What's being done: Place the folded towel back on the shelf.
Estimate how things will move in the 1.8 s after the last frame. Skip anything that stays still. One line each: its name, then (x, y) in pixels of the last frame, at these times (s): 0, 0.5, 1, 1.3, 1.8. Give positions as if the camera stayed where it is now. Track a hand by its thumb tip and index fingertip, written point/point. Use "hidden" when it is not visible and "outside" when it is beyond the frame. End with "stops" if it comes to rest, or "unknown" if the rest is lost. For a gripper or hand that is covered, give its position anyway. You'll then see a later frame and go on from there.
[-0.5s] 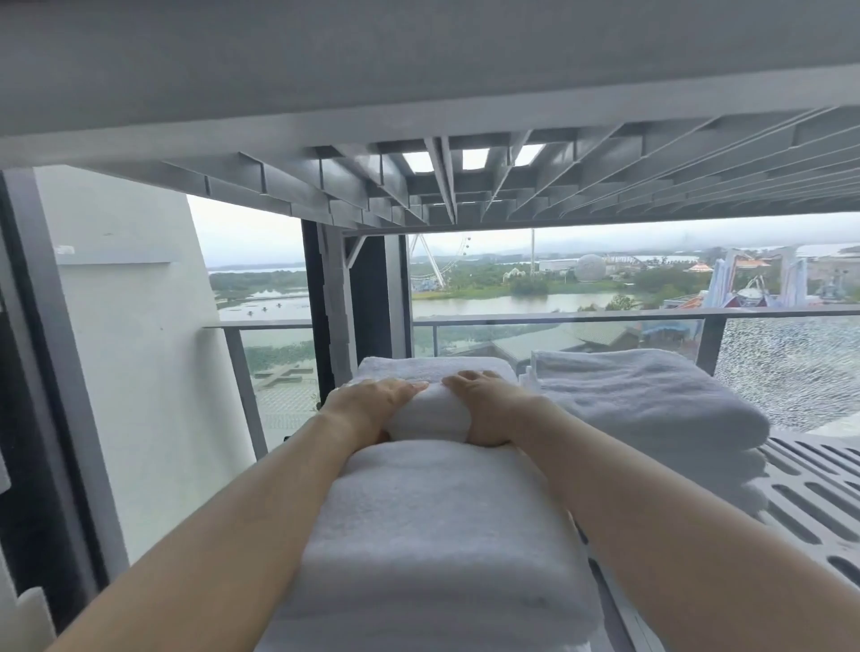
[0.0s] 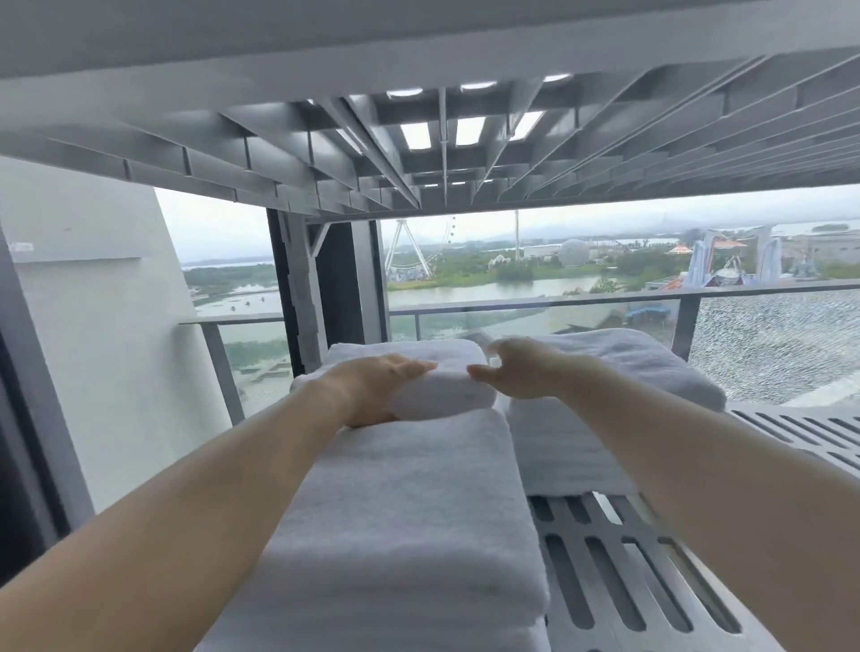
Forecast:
left hand: (406, 412)/(436, 357) (412, 410)/(436, 355) (402, 406)/(420, 356) (404, 454)/(420, 431) (417, 477)/(432, 461)
right hand: (466, 366)/(488, 353) (477, 354)/(476, 365) (465, 354)/(456, 358) (446, 430)/(435, 424) (432, 492)/(420, 479)

